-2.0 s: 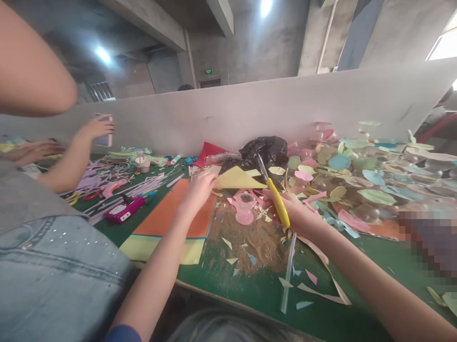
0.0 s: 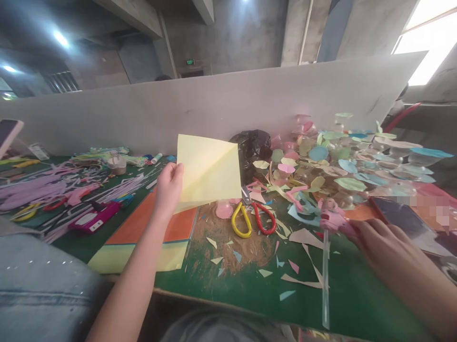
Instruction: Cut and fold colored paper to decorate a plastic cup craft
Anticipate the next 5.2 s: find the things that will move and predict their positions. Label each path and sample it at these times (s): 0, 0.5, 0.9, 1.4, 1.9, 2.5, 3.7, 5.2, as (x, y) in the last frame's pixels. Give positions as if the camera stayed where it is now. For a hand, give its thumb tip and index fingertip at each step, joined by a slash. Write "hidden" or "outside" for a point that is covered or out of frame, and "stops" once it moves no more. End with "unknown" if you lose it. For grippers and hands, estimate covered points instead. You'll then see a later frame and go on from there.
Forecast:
yellow paper sheet: (208, 169) (202, 152) (231, 149) (240, 161) (245, 153) (244, 158) (250, 168) (248, 170)
pink hot glue gun: (310, 223) (328, 227) (349, 232) stops
left hand: (182, 166)/(179, 177) (167, 150)/(166, 163) (192, 148)/(190, 157) (202, 153)/(200, 161) (210, 162)/(211, 155) (216, 161)/(215, 154) (222, 169)/(222, 167) (219, 168)/(213, 179)

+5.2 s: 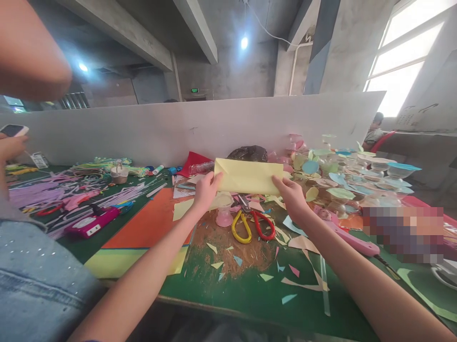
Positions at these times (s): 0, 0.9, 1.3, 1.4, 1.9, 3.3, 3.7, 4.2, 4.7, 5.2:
yellow paper sheet: (248, 177) (249, 177) (246, 160) (252, 159) (284, 172) (245, 160) (259, 161) (266, 162) (267, 159) (271, 153)
left hand: (222, 174)/(216, 185) (222, 174)/(214, 187) (215, 166)/(211, 181) (219, 166)/(216, 181) (241, 173)/(234, 190) (214, 167)/(213, 177) (222, 169)/(222, 173) (236, 161)/(235, 160) (245, 168)/(242, 172) (252, 173)/(249, 175)
right hand: (273, 176)/(270, 184) (274, 176)/(272, 183) (256, 181)/(254, 178) (246, 188)/(244, 184) (239, 194)/(239, 195) (256, 179)/(249, 185) (261, 176)/(257, 186) (266, 173)/(267, 184) (265, 173)/(263, 183) (267, 175)/(262, 179)

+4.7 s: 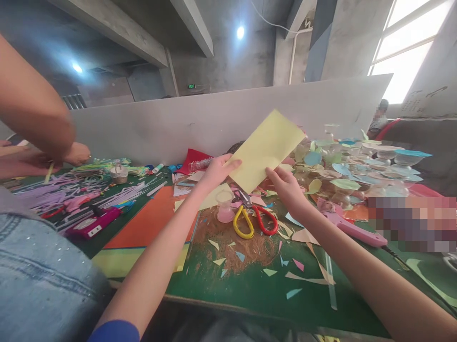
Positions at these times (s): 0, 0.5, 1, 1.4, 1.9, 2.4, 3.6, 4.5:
yellow paper sheet: (266, 151) (270, 145) (263, 134) (261, 135) (252, 151) (271, 154) (264, 147) (284, 152)
left hand: (244, 162)/(241, 166) (251, 167)/(249, 169) (248, 162)/(245, 164) (244, 159)/(247, 156) (245, 163)/(244, 166) (258, 170)/(253, 169) (243, 160)/(232, 172) (264, 179)/(257, 186)
right hand: (265, 167)/(263, 176) (266, 168)/(262, 173) (262, 168)/(264, 184) (262, 168)/(265, 184) (258, 174)/(262, 190) (263, 167)/(257, 176) (263, 166)/(270, 161) (263, 168)/(255, 167)

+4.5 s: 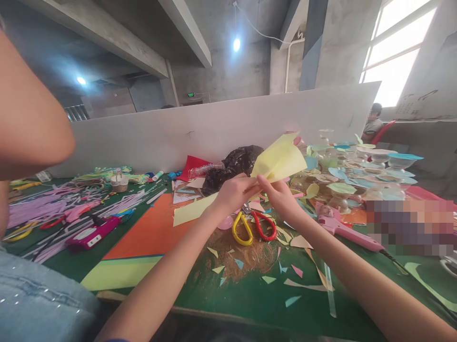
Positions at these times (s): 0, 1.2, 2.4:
yellow paper sheet: (280, 160) (253, 165) (229, 158)
left hand: (261, 186)/(255, 192) (225, 164)/(225, 164) (206, 162)/(202, 173)
right hand: (259, 175)/(252, 174) (283, 168)/(281, 175) (257, 194)/(265, 204)

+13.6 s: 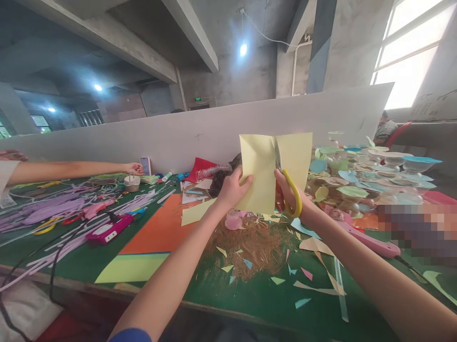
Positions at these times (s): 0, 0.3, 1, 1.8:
yellow paper sheet: (271, 173) (273, 175) (266, 177) (231, 168)
scissors with yellow and red handles: (284, 181) (285, 180) (284, 180) (274, 191)
left hand: (252, 177)/(249, 174) (252, 178)/(251, 173) (250, 180)/(251, 176) (226, 169)/(224, 172)
right hand: (272, 169)/(282, 192) (273, 170)/(275, 193) (273, 171)/(281, 197) (261, 183)/(269, 205)

